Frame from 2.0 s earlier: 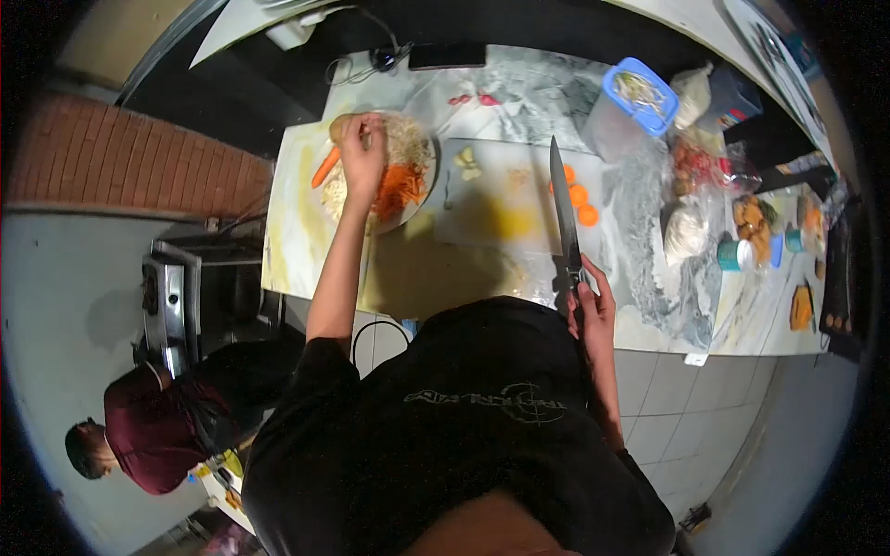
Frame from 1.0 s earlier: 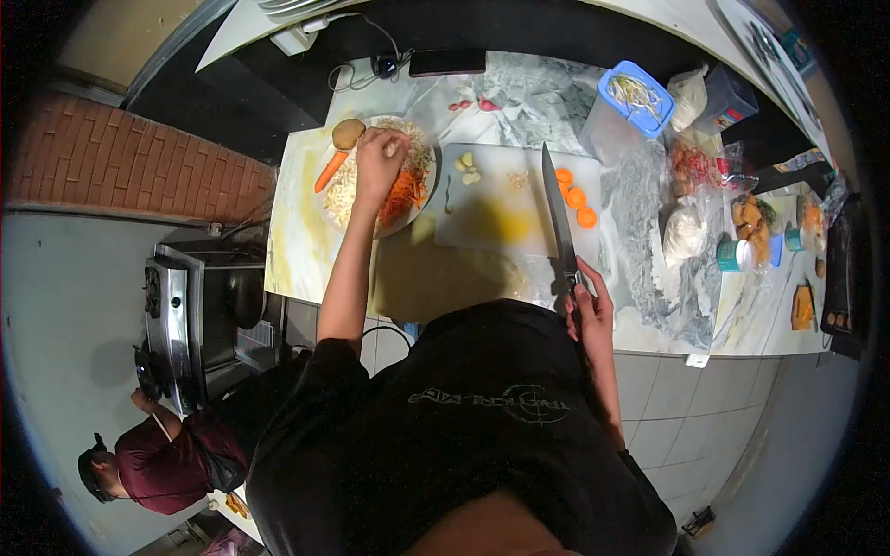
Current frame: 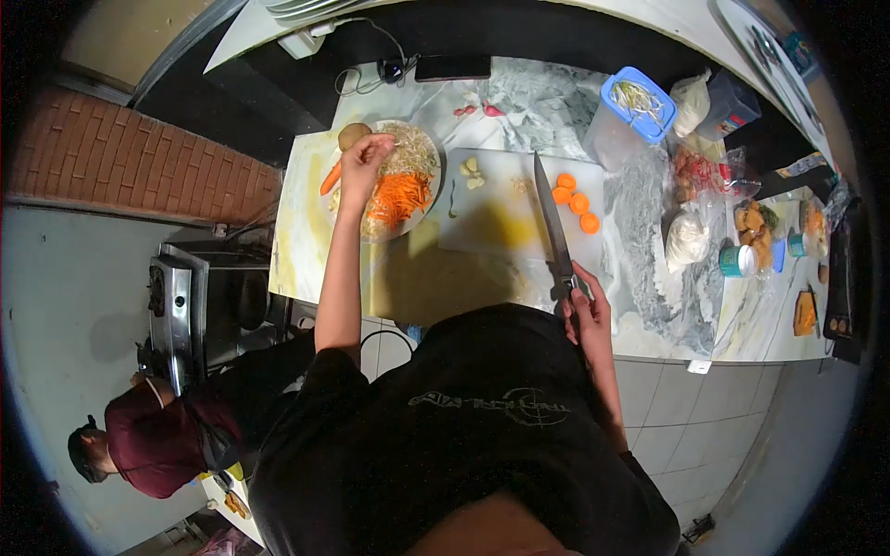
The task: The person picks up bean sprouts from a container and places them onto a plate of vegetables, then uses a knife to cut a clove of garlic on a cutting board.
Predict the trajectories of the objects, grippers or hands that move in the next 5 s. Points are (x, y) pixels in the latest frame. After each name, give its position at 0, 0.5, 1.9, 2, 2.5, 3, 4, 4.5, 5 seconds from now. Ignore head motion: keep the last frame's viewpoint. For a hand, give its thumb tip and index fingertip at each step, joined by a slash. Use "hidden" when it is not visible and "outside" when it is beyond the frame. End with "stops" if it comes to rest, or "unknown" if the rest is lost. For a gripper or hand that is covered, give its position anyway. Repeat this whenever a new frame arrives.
large kitchen knife: (555, 238) (554, 239) (534, 251) (534, 252) (533, 249) (546, 240) (601, 245) (549, 230) (565, 233)
bean sprout: (394, 143) hidden (504, 211) (503, 212) (504, 211) (496, 209) hidden hidden hidden
left hand: (391, 142)/(391, 135) (463, 198)/(471, 188) (496, 220)/(503, 212) (497, 219)/(503, 211) (497, 220)/(503, 212) (490, 209)/(490, 206) (624, 86)/(621, 61) (365, 156)/(362, 147) (399, 136)/(395, 130)
right hand: (574, 288)/(572, 260) (573, 288)/(570, 261) (564, 298)/(557, 271) (564, 296)/(556, 271) (563, 294)/(554, 271) (571, 282)/(566, 258) (602, 308)/(606, 285) (572, 282)/(569, 260) (582, 283)/(579, 259)

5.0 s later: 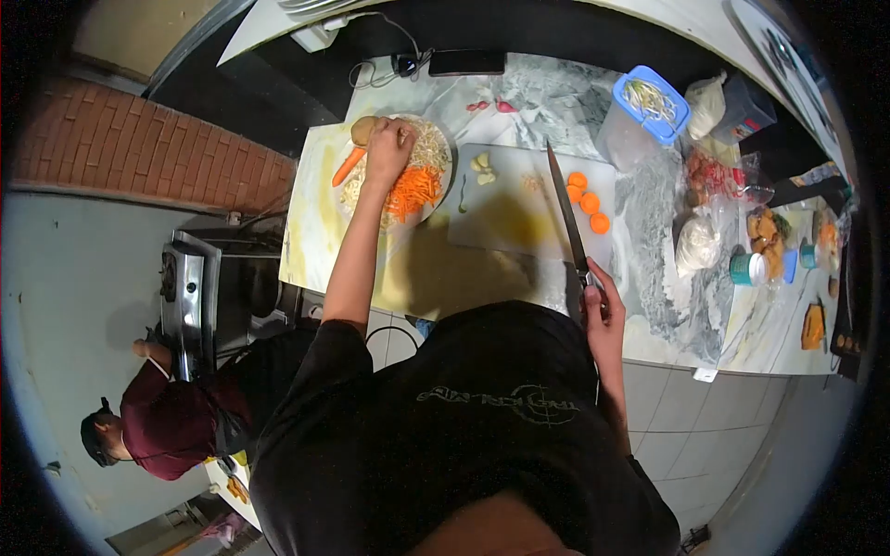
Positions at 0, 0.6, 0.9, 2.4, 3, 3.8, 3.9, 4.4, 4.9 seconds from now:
large kitchen knife: (573, 232) (564, 229) (568, 234) (541, 249) (545, 247) (547, 252) (547, 250) (559, 229) (623, 240)
bean sprout: hidden (385, 135) hidden (510, 213) (512, 208) (515, 211) (512, 210) (508, 205) (585, 104)
left hand: (411, 130)/(407, 125) (382, 120)/(385, 118) (495, 189)/(501, 181) (503, 213)/(507, 205) (506, 211)/(510, 194) (510, 210)/(513, 196) (510, 210)/(511, 196) (503, 206)/(504, 198) (574, 96)/(574, 77)
right hand: (588, 284)/(587, 260) (583, 280)/(580, 256) (585, 284)/(583, 259) (570, 292)/(562, 268) (575, 295)/(567, 271) (576, 297)/(568, 272) (576, 295)/(568, 271) (585, 273)/(578, 248) (629, 296)/(633, 271)

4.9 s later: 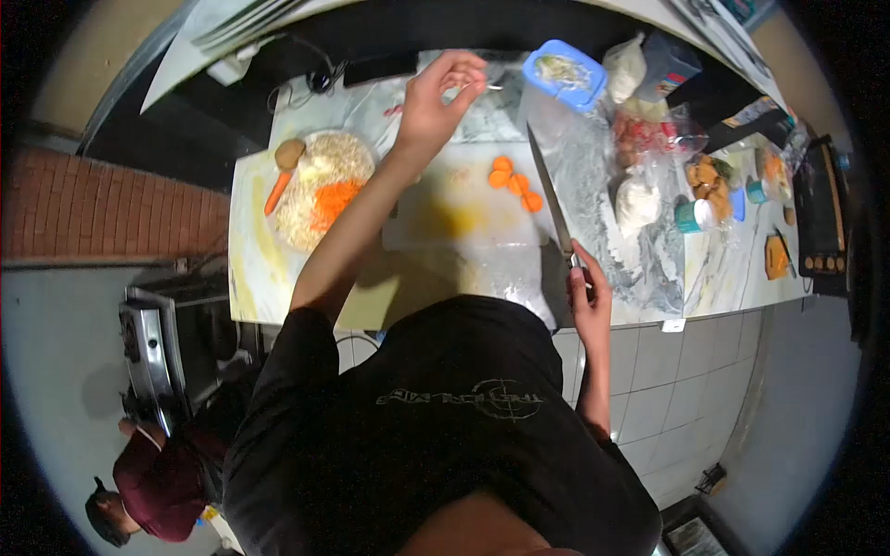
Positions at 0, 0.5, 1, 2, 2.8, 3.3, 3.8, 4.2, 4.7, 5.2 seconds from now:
large kitchen knife: (556, 213) (546, 223) (493, 221) (491, 224) (496, 236) (489, 239) (492, 241) (483, 244) (481, 245) (472, 225)
bean sprout: hidden hidden hidden (335, 163) (402, 191) (443, 209) (443, 213) (444, 214) (445, 213) (472, 169)
left hand: (481, 82)/(479, 63) (473, 65)/(469, 55) (320, 174)/(317, 169) (331, 157)/(329, 153) (435, 213)/(438, 197) (436, 209)/(444, 201) (446, 214)/(439, 210) (446, 214)/(439, 210) (446, 214)/(438, 210) (432, 207)/(425, 206)
right hand: (573, 266)/(573, 241) (564, 280)/(565, 255) (528, 270)/(521, 249) (527, 272)/(521, 247) (526, 281)/(520, 258) (522, 282)/(515, 260) (524, 284)/(515, 261) (517, 287)/(508, 264) (515, 286)/(504, 263) (512, 268)/(500, 244)

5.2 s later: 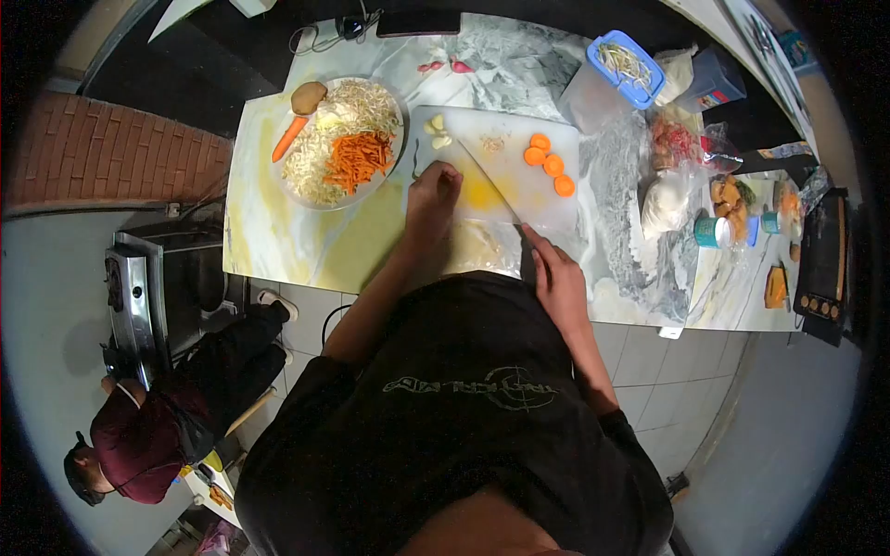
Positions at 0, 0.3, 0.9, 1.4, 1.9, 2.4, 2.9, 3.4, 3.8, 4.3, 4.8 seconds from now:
large kitchen knife: (503, 200) (521, 187) (612, 208) (572, 207) (526, 198) (518, 197) (519, 198) (524, 206) (521, 206) (511, 219) (513, 212)
bean sprout: (516, 142) (547, 112) (623, 45) hidden hidden hidden hidden hidden hidden hidden hidden
bean sprout: hidden hidden hidden hidden hidden hidden (321, 113) (347, 128) (475, 169) (479, 176) (477, 177)
left hand: (463, 174)/(455, 172) (443, 174)/(442, 173) (615, 44)/(615, 36) (424, 66)/(424, 53) (337, 142)/(328, 130) (353, 115)/(350, 105) (342, 110)/(344, 106) (361, 109)/(361, 99) (472, 167)/(468, 164) (475, 173)/(473, 169) (475, 176)/(475, 171)
right hand: (539, 252)/(531, 225) (550, 243)/(545, 216) (599, 272)/(608, 249) (575, 270)/(576, 251) (567, 238)/(557, 217) (558, 245)/(551, 221) (557, 249)/(550, 226) (556, 252)/(550, 229) (550, 260)/(545, 238) (539, 268)/(535, 243) (544, 263)/(537, 237)

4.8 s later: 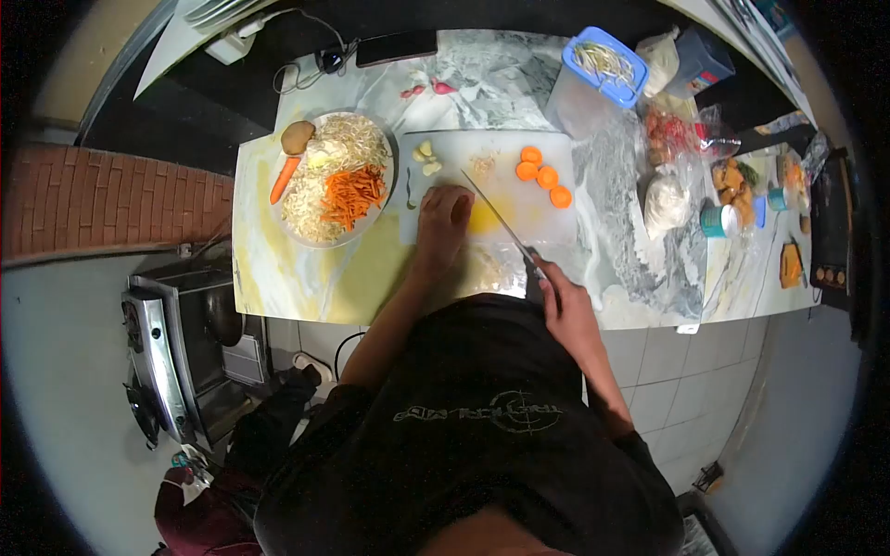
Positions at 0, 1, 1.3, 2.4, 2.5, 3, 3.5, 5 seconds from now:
bean sprout: (470, 200) (607, 38) hidden hidden hidden hidden hidden hidden
bean sprout: hidden hidden hidden hidden hidden hidden (335, 116) (465, 197)
left hand: (468, 199)/(467, 194) (607, 31)/(607, 23) (476, 97)/(484, 81) (326, 127)/(322, 117) (330, 126)/(328, 117) (315, 122)/(314, 112) (324, 120)/(326, 116) (465, 203)/(464, 190)

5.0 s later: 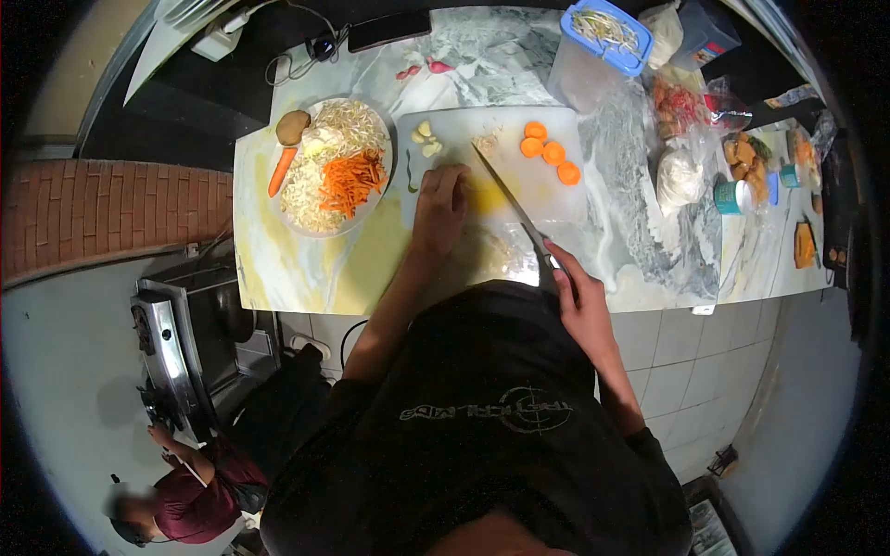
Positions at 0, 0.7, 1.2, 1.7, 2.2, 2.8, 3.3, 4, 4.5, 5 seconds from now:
large kitchen knife: (523, 217) (514, 227) (523, 221) (523, 225) (520, 217) (519, 222) (513, 216) (506, 196) (538, 192) (585, 201)
bean sprout: (467, 177) (475, 185) (475, 183) (474, 180) (473, 178) (471, 176) (469, 175) (457, 174) (438, 124) (625, 21)
left hand: (468, 183)/(466, 170) (473, 183)/(466, 182) (470, 186)/(466, 176) (465, 179)/(460, 170) (468, 173)/(462, 172) (466, 168)/(462, 165) (467, 174)/(461, 172) (456, 173)/(453, 172) (428, 126)/(429, 117) (620, 19)/(625, 0)
right hand: (559, 269)/(550, 241) (553, 285)/(544, 258) (561, 274)/(552, 247) (557, 273)/(547, 249) (555, 269)/(545, 243) (553, 270)/(544, 242) (551, 270)/(541, 241) (554, 258)/(535, 221) (576, 256)/(567, 227) (601, 276)/(604, 246)

